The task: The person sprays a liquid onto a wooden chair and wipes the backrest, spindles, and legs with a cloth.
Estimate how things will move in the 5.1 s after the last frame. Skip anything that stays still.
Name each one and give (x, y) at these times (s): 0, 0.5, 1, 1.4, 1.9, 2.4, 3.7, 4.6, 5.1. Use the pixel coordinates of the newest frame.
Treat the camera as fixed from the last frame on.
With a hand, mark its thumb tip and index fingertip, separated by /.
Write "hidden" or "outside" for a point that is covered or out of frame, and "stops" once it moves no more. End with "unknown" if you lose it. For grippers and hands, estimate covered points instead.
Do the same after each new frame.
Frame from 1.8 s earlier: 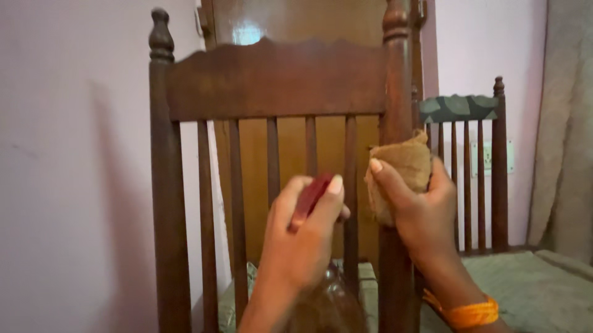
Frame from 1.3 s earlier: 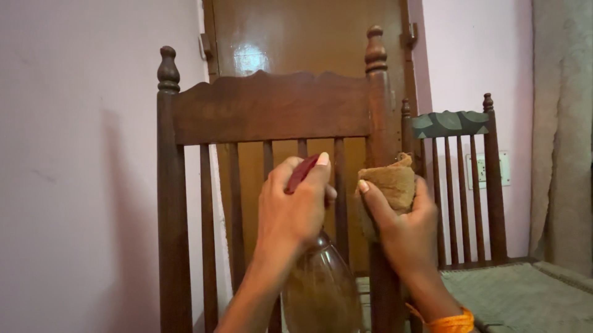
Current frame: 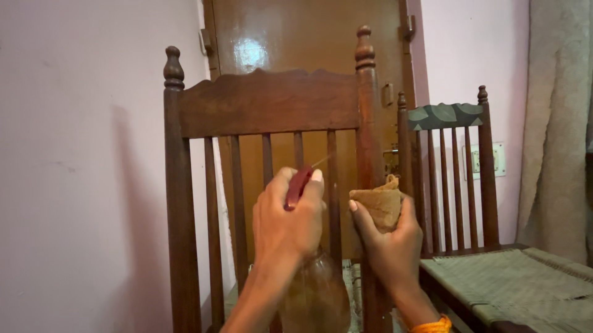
clear spray bottle with red trigger head: (311, 257) (306, 275) (305, 285) (303, 281) (300, 272) (279, 231) (250, 147) stops
tan cleaning cloth: (377, 209) (379, 215) (378, 218) (378, 221) (377, 223) (380, 220) (349, 135) (344, 156) (343, 134)
left hand: (314, 173)/(313, 196) (310, 191)/(312, 208) (313, 206)/(313, 223) (329, 222)/(314, 218) (312, 200)/(313, 207) (289, 157)/(292, 166) (271, 75)/(279, 73) stops
right hand: (355, 203)/(377, 197) (358, 209)/(376, 205) (358, 212)/(375, 208) (359, 216)/(375, 212) (358, 218)/(375, 214) (358, 212)/(394, 199) (332, 142)/(348, 126) (341, 171)/(351, 144) (341, 148)/(356, 127)

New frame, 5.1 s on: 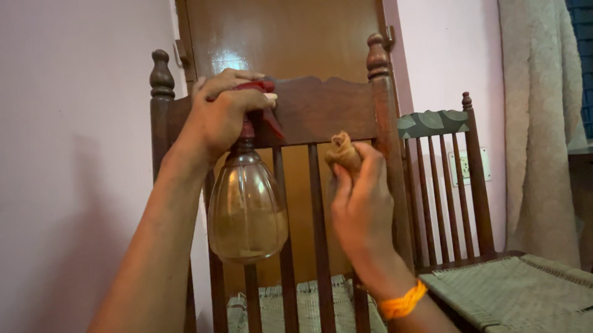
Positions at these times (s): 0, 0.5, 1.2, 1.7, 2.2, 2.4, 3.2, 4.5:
tan cleaning cloth: (343, 156) (338, 162) (335, 165) (341, 162) (334, 161) (339, 166) (342, 182) (336, 175)
left hand: (265, 100)/(267, 92) (264, 101)/(266, 94) (264, 100)/(267, 92) (261, 97)/(267, 96) (263, 99)/(268, 101) (264, 100)/(269, 104) (264, 102)/(267, 101) (262, 107)/(265, 98)
right hand: (340, 171)/(356, 148) (343, 181)/(343, 153) (343, 181)/(336, 154) (340, 175)/(348, 145) (339, 179)/(335, 153) (339, 185)/(339, 155) (342, 196)/(341, 170) (339, 182)/(335, 161)

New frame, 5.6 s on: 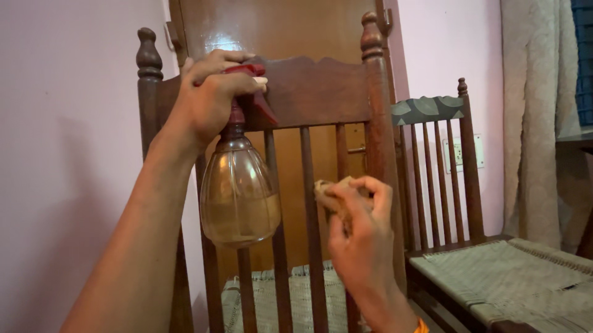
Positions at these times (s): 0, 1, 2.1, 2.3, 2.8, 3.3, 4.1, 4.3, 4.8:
clear spray bottle with red trigger head: (239, 158) (237, 160) (243, 164) (243, 178) outside (300, 332) (303, 325) (304, 326) (299, 332)
tan cleaning cloth: (337, 197) (336, 148) (391, 144) (372, 157) (377, 211) (385, 249) (383, 257) stops
left hand: (251, 82)/(260, 91) (251, 83)/(259, 94) (262, 92)/(265, 90) (265, 113)/(271, 100) (345, 331)/(328, 316) (327, 301)/(321, 308) (320, 290)/(320, 294) (323, 295)/(322, 301) (322, 303)/(318, 306)
right hand: (334, 213)/(331, 189) (329, 149)/(334, 130) (379, 149)/(398, 129) (355, 163)/(384, 133) (361, 212)/(394, 185) (371, 248)/(399, 226) (371, 256)/(399, 237) stops

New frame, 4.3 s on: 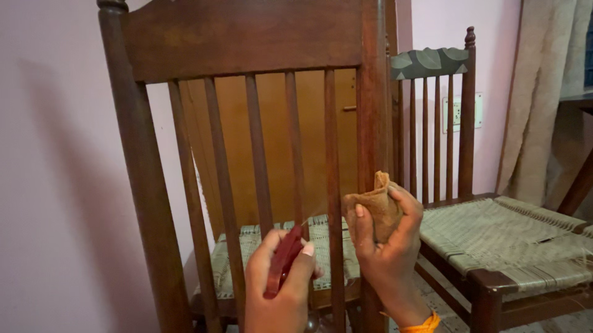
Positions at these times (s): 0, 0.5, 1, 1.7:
clear spray bottle with red trigger head: (289, 276) (283, 282) (285, 290) (288, 293)
left hand: (310, 246)/(309, 252) (308, 254)/(304, 257) (309, 264)/(305, 267) (311, 271)/(309, 275)

